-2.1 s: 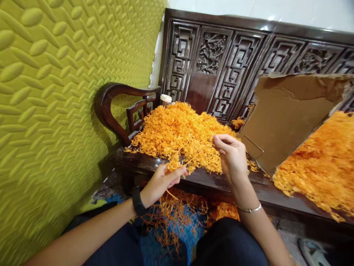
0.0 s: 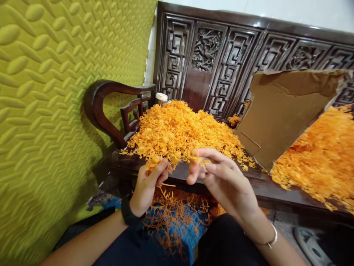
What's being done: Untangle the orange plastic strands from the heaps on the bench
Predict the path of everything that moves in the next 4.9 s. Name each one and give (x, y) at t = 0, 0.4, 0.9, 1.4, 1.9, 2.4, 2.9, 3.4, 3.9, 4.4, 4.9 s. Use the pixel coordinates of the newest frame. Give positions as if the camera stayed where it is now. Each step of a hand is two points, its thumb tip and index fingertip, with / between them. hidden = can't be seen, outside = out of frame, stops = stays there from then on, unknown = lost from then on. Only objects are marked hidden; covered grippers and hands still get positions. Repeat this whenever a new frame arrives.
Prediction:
orange plastic branched sprig: (157, 164) (161, 166) (164, 167) stops
orange plastic flower piece: (198, 160) (192, 166) (198, 183) (198, 182) (204, 185) (207, 189) (206, 189) (203, 185) (203, 180) stops
left hand: (166, 160)/(169, 174) (168, 166)/(171, 180) (173, 166)/(175, 179) (173, 166)/(176, 179) (174, 167)/(176, 180) (178, 166)/(177, 177) (177, 166)/(177, 179) (176, 166)/(178, 179) (174, 167)/(177, 179) stops
right hand: (205, 165)/(197, 155) (201, 167)/(200, 175) (207, 175)/(204, 187) (211, 189)/(208, 185) (217, 186)/(212, 186) (221, 188)/(213, 188) (221, 187)/(213, 188) (214, 186)/(211, 185) (213, 186)/(209, 184) stops

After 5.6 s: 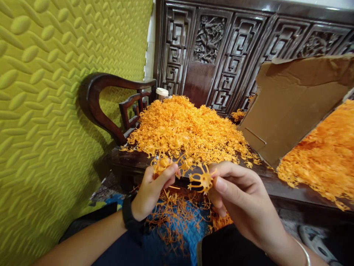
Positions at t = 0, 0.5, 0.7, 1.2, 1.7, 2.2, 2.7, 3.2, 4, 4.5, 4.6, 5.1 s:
orange plastic branched sprig: (165, 165) (165, 164) (165, 164) (165, 165) (165, 167) (170, 171) (170, 170) (166, 161) (171, 159) (185, 160) (185, 157) (178, 160)
orange plastic flower piece: (204, 180) (203, 180) (202, 180) (204, 180) (219, 159) hidden hidden hidden hidden hidden hidden hidden
left hand: (173, 166)/(176, 178) (173, 167)/(176, 179) (173, 167)/(176, 179) (174, 167)/(177, 180) (175, 167)/(177, 182) (184, 173)/(180, 187) (184, 171)/(180, 185) (174, 161)/(172, 177) (182, 157)/(181, 172) (194, 160)/(194, 175) (194, 157)/(194, 173) (186, 159)/(187, 173)
right hand: (215, 183)/(210, 181) (214, 185)/(211, 182) (214, 185)/(211, 182) (211, 191)/(210, 187) (224, 163)/(223, 159) (217, 142)/(212, 136) (206, 142)/(207, 146) (231, 126)/(234, 120) (206, 145)/(207, 147) (224, 127)/(226, 132) (224, 124)/(225, 129) (254, 106)/(251, 106)

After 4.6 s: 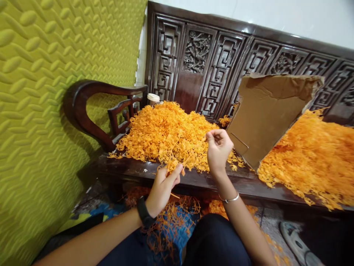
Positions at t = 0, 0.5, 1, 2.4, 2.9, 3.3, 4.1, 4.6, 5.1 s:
orange plastic branched sprig: (173, 165) (166, 167) (154, 161) (159, 174) (158, 173) (159, 174) (169, 173) (173, 168) (164, 169)
left hand: (181, 165)/(181, 179) (174, 166)/(175, 179) (159, 157)/(160, 171) (172, 175)/(168, 185) (176, 179)/(169, 181) (177, 185)/(171, 184) (172, 173)/(176, 192) (175, 168)/(178, 189) (165, 170)/(171, 179)
right hand: (208, 133)/(209, 137) (234, 116)/(233, 116) (180, 142)/(175, 146) (195, 146)/(190, 151) (179, 166)/(178, 168) (164, 183)/(165, 170) (184, 154)/(188, 159) (188, 142)/(191, 151) (212, 130)/(216, 127)

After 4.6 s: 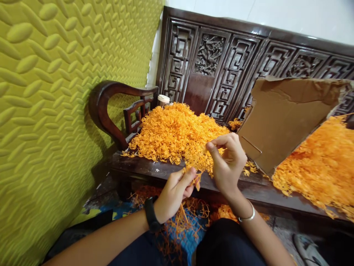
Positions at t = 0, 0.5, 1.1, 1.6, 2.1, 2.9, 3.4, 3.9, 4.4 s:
orange plastic branched sprig: (191, 168) (180, 169) (179, 173) (177, 168) (181, 170) (179, 170) (175, 165) (186, 173) (189, 173)
left hand: (195, 169)/(197, 190) (182, 170)/(187, 180) (191, 182)/(188, 172) (192, 180)/(189, 172) (191, 169)/(189, 184) (188, 172)/(188, 181) (185, 167)/(186, 163) (191, 172)/(195, 176) (191, 167)/(197, 176)
right hand: (209, 143)/(212, 152) (226, 133)/(231, 129) (196, 174)/(190, 172) (183, 177)/(184, 174) (204, 154)/(208, 156) (229, 132)/(234, 132) (202, 148)/(196, 154) (210, 149)/(211, 153) (214, 141)/(214, 147)

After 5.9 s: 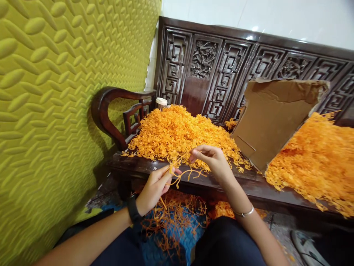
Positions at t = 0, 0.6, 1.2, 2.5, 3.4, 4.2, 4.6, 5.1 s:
orange plastic branched sprig: (176, 171) (183, 173) (180, 172) (182, 176) (182, 181) (186, 181) (189, 179) (181, 173)
left hand: (175, 168)/(181, 173) (181, 171)/(187, 181) (178, 170)/(183, 177) (179, 173)/(180, 183) (178, 182)/(179, 192) (184, 180)/(183, 194) (188, 179)/(187, 192) (180, 172)/(180, 184)
right hand: (192, 153)/(191, 156) (235, 135)/(230, 137) (208, 148)/(199, 147) (211, 145)/(208, 137) (245, 138)/(239, 140) (194, 150)/(189, 151) (197, 158)/(200, 167) (237, 132)/(227, 137)

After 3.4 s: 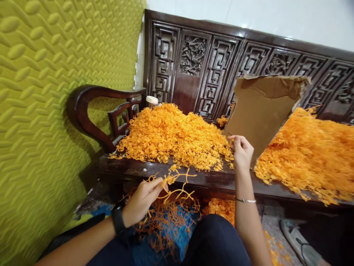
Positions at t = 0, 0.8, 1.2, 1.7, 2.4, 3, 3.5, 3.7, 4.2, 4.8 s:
orange plastic branched sprig: (170, 183) (175, 182) (177, 180) (170, 174) (151, 161) (150, 164) (152, 167) (152, 171) (158, 177) (157, 178)
left hand: (166, 184)/(168, 194) (172, 182)/(171, 195) (177, 180)/(176, 193) (169, 173)/(169, 185) (146, 160)/(156, 172) (149, 160)/(155, 167) (152, 163)/(154, 175) (150, 166)/(152, 177) (158, 173)/(155, 187) (157, 176)/(155, 191)
right hand: (233, 135)/(228, 138) (183, 149)/(179, 150) (185, 158)/(189, 167) (225, 130)/(217, 134) (151, 165)/(142, 157) (153, 172)/(146, 164) (152, 162)/(149, 166) (167, 156)/(169, 164) (179, 150)/(175, 153) (178, 148)/(173, 150)

